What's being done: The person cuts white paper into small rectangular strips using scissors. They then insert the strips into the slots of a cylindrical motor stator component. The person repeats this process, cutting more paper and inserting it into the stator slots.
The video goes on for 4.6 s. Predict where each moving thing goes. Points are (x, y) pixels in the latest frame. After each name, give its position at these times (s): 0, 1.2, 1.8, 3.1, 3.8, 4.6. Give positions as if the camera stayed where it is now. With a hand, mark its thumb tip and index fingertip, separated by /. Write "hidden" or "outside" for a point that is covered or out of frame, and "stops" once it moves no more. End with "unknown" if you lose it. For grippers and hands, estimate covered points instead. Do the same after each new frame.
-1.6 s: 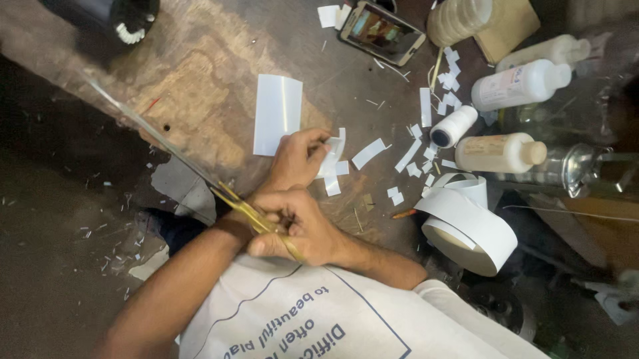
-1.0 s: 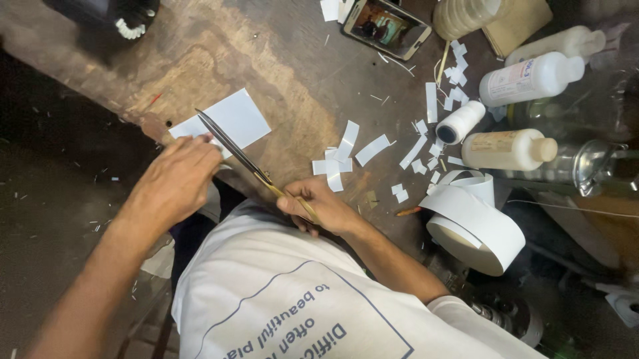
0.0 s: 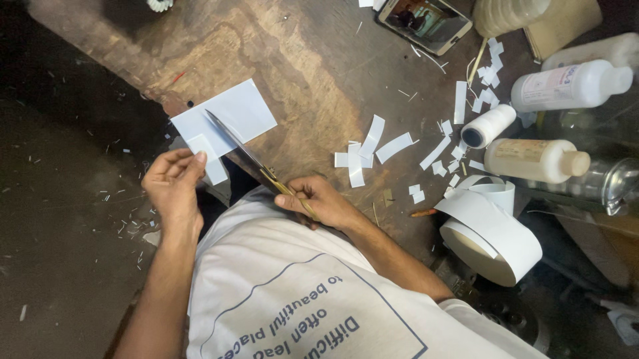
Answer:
brass-handled scissors: (266, 172) (275, 163) (268, 165) (275, 160) stops
glossy white paper sheet: (226, 119) (251, 69) (250, 72) (251, 79) (263, 88) (268, 84)
white paper template strip: (208, 160) (231, 118) (232, 128) (230, 108) (237, 115) (243, 123)
left hand: (202, 157)/(192, 152) (219, 112)/(210, 101) (221, 122)/(207, 114) (217, 97)/(197, 74) (228, 109)/(213, 89) (234, 115)/(224, 100)
right hand: (277, 200)/(298, 211) (307, 209)/(290, 201) (287, 222)/(289, 209) (279, 210)/(296, 207) (277, 210)/(298, 204) (274, 205)/(294, 212)

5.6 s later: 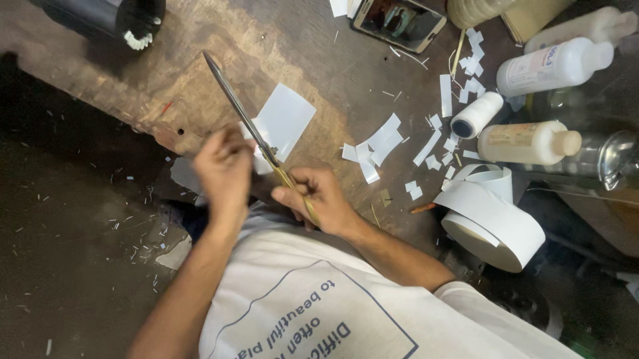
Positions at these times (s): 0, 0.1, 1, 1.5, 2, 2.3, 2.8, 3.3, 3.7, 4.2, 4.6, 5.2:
brass-handled scissors: (270, 155) (266, 158) (263, 187) (259, 187) (272, 186) (290, 194) (271, 170) (271, 174) (271, 173) (273, 173) (272, 177) (268, 163)
glossy white paper sheet: (285, 120) (285, 120) (285, 120) (285, 120) (178, 129) (196, 81) (227, 80) (230, 85) (227, 87) (236, 84) (243, 91) (248, 93)
white paper template strip: (260, 155) (297, 136) (207, 207) (192, 190) (181, 172) (207, 139) (221, 135) (226, 140) (222, 139) (213, 117) (216, 122) (226, 127)
white paper strip: (250, 135) (313, 145) (360, 138) stops
left hand: (248, 148)/(243, 122) (299, 149)/(291, 127) (205, 197)/(209, 188) (187, 188)/(176, 182) (167, 166)/(156, 159) (189, 125)/(169, 111) (207, 126)/(199, 115) (214, 132)/(205, 123) (210, 132)/(199, 118) (200, 106)/(180, 85) (204, 112)/(185, 91) (216, 121)/(195, 103)
right hand: (276, 192)/(291, 203) (279, 204)/(297, 211) (274, 216)/(295, 225) (270, 216)/(291, 224) (301, 213)/(302, 222) (319, 227)/(314, 226) (307, 216)/(284, 205) (281, 223)/(284, 207) (274, 219)/(288, 210) (276, 217)/(286, 209) (281, 219)/(291, 209) (271, 209)/(296, 206)

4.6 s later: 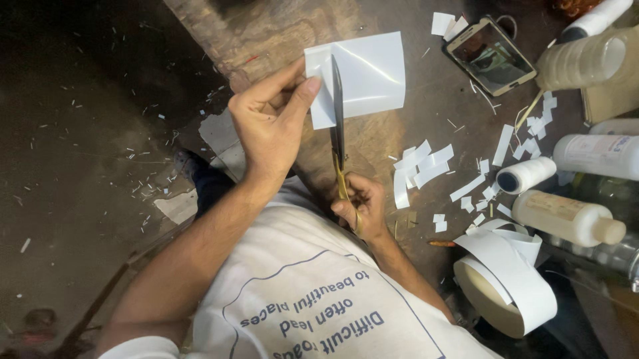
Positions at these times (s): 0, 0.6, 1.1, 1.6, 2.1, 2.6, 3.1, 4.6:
brass-handled scissors: (338, 165) (333, 149) (338, 148) (344, 160) (330, 167) (354, 109) outside (390, 5)
glossy white paper sheet: (359, 75) (355, 78) (364, 85) (364, 85) (325, 99) (362, 54) outside outside
white paper template strip: (321, 95) (320, 102) (326, 100) (320, 128) (313, 153) (354, 113) (387, 2) hidden
white paper strip: hidden hidden (314, 77) (445, 140) stops
left hand: (314, 82)/(304, 55) (314, 93)/(301, 69) (321, 91)/(314, 74) (341, 114)/(346, 102) (307, 155)/(313, 140) (348, 114)/(353, 107) outside (255, 154)/(255, 153)
right hand: (337, 207)/(342, 201) (322, 194)/(346, 200) (331, 184)/(342, 196) (345, 202)/(357, 212) (335, 199)/(348, 211) (358, 147)/(373, 148) (403, 52)/(404, 40) (475, 191)/(494, 188)

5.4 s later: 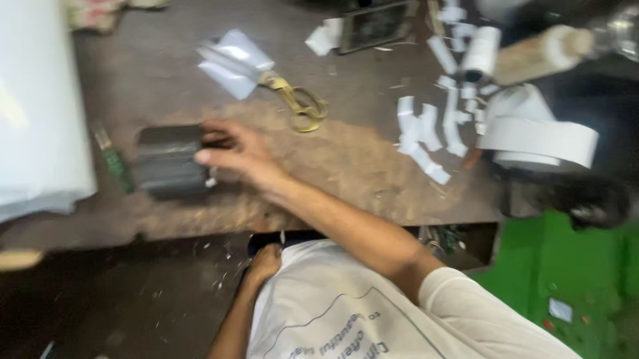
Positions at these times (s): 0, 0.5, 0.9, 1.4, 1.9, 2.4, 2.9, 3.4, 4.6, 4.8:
dark cylindrical motor stator: (175, 160) (172, 157) (274, 165) (361, 191) (357, 189) (362, 177) (362, 177) (362, 177) (361, 181) (361, 183)
white paper strip: (428, 121) (428, 121) (428, 121) (428, 121) (428, 112) (406, 233) (407, 245) (404, 222) (380, 207) (379, 206)
left hand: (289, 245)/(287, 244) (213, 269)/(201, 257) (255, 253)/(245, 235) (363, 196)/(342, 168) (357, 194)/(335, 172) (422, 241)/(423, 222) (417, 230)/(416, 224) (426, 228)/(414, 160) (365, 210)/(381, 178) (364, 219)/(382, 180)
right hand: (203, 156)/(206, 123) (184, 173)/(187, 161) (296, 176)/(294, 171) (401, 203)/(395, 193) (438, 115)/(453, 108) (437, 236)/(436, 219) (429, 238)/(429, 229) (426, 214)/(428, 210) (398, 203)/(400, 201) (394, 200)/(397, 200)

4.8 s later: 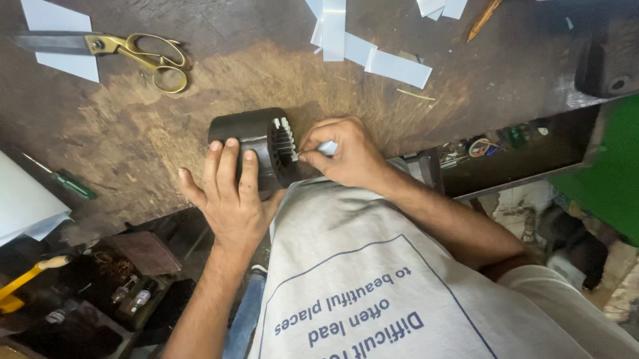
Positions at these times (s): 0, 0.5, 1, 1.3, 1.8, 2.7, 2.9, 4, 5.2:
dark cylindrical motor stator: (252, 149) (245, 147) (245, 158) (246, 160) (244, 160) (244, 163) (246, 164) (247, 158) (247, 156)
white paper strip: (318, 151) (311, 152) (293, 154) (288, 156) (284, 153) (283, 160) (284, 164) hidden hidden
white paper strip: (333, 31) (333, 31) (333, 31) (333, 31) (333, 31) (333, 31) (333, 31) (334, 136) (314, 161)
left hand: (285, 183)/(250, 152) (286, 193)/(245, 160) (270, 195)/(208, 163) (270, 197)/(213, 164) (269, 198)/(216, 165) (270, 198)/(219, 168) (270, 199)/(224, 169) (263, 193)/(211, 163) (266, 193)/(231, 166)
right hand: (304, 155)/(307, 155) (313, 166)/(311, 147) (306, 159)/(301, 153) (303, 168)/(296, 157) (296, 156)/(290, 143) (297, 162)/(293, 156) (294, 168)/(290, 162) (329, 151)/(323, 136) (303, 168)/(307, 167)

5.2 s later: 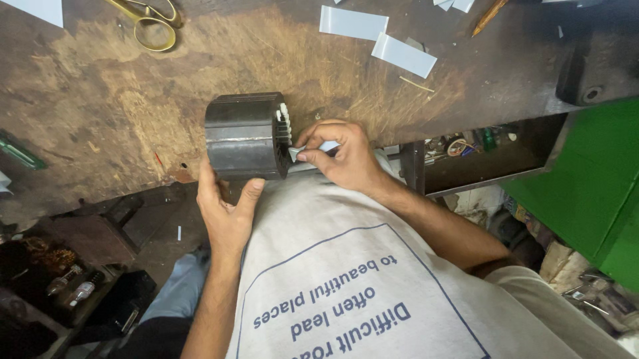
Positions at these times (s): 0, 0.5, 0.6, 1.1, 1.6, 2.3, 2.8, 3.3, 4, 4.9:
dark cylindrical motor stator: (247, 136) (249, 127) (249, 127) (244, 134) (247, 136) (243, 133) (277, 135) (279, 135) (262, 132) (238, 136)
white paper strip: (312, 150) (311, 164) (308, 164) (312, 150) (313, 151) (310, 146) hidden hidden hidden hidden
left hand: (265, 177)/(225, 145) (266, 183)/(283, 164) (270, 180)/(282, 161) (266, 181)/(257, 148) (269, 181)/(259, 149) (266, 177)/(258, 150) (273, 186)/(208, 152) (252, 200)/(189, 152) (245, 191)/(185, 151) (301, 180)/(260, 136)
right hand: (302, 155)/(307, 155) (302, 164)/(308, 162) (301, 165)/(310, 165) (301, 153)/(308, 153) (296, 149)/(301, 152) (312, 152)/(311, 145) (347, 152)/(348, 147) (348, 149)/(344, 118) (342, 174)/(333, 131) (350, 30)/outside

